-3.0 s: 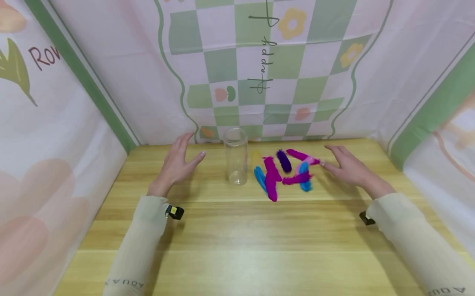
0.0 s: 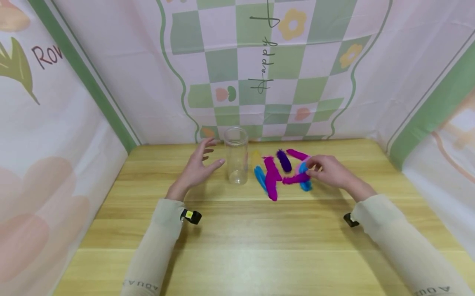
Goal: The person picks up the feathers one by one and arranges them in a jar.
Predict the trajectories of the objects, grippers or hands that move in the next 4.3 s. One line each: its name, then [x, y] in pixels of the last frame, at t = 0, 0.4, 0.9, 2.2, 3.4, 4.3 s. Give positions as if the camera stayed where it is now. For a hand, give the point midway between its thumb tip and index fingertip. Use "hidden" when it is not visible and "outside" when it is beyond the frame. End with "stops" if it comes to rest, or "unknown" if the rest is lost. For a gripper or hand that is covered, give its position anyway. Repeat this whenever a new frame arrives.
left hand: [230, 148] [233, 147] [238, 146] [245, 143] [249, 144] [250, 145]
right hand: [316, 171] [312, 173] [307, 175] [297, 179] stops

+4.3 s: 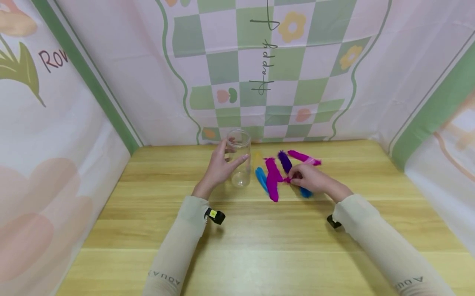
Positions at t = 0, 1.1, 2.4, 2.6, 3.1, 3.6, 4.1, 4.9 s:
small fluffy magenta feather: [292, 178] [294, 166] [284, 154] [283, 153] [281, 150] [279, 145] [275, 141] [270, 133]
right hand: [299, 180] [303, 162] [296, 151] [296, 150] [293, 146] [291, 140] [287, 136] [283, 129]

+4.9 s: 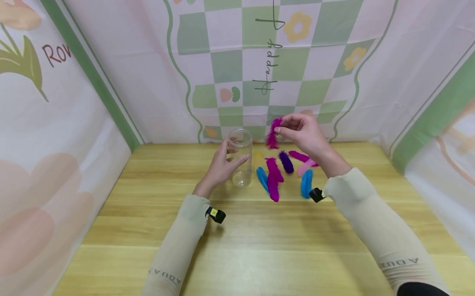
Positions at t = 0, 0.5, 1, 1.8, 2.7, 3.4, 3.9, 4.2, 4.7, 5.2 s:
small fluffy magenta feather: [274, 132] [271, 124] [266, 119] [255, 114] [248, 123] [245, 125] [242, 128] [241, 131] [243, 137] [242, 174]
right hand: [286, 128] [283, 120] [278, 115] [270, 109] [262, 118] [258, 121] [254, 123] [253, 127] [253, 131] [252, 131]

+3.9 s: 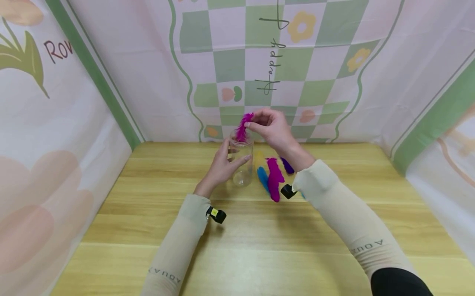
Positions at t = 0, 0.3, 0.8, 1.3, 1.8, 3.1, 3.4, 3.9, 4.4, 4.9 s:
small fluffy magenta feather: [243, 127] [243, 131] [244, 137] [243, 174] stops
right hand: [257, 123] [255, 127] [255, 132] [254, 131] [260, 133] [281, 141] [285, 143] [289, 148] [293, 152] [293, 157]

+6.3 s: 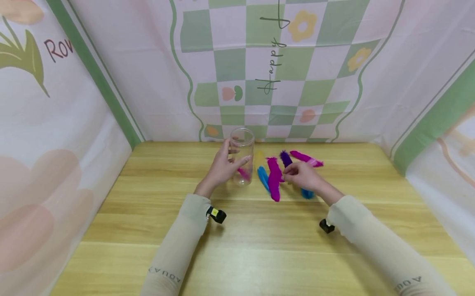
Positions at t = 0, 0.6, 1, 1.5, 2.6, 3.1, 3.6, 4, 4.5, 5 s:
broad magenta feather: [274, 185] [274, 185] [274, 185] [273, 184] [274, 178] [276, 172] [277, 167] [278, 161] [276, 157] [275, 152]
right hand: [293, 176] [288, 176] [285, 174] [284, 175] [287, 171] [288, 164] [289, 161] [287, 158] [288, 155] [287, 150]

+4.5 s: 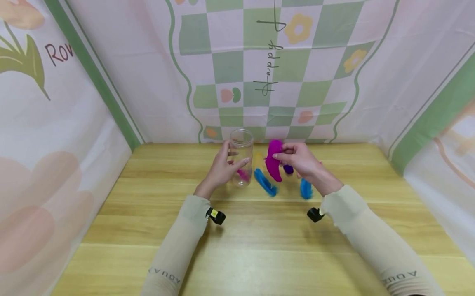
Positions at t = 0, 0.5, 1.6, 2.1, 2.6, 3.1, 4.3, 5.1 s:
broad magenta feather: [274, 158] [273, 153] [270, 143] [269, 138] [267, 134] [266, 129] [260, 118] [253, 117]
right hand: [286, 155] [285, 150] [281, 140] [279, 135] [278, 131] [277, 126] [271, 114] [262, 114]

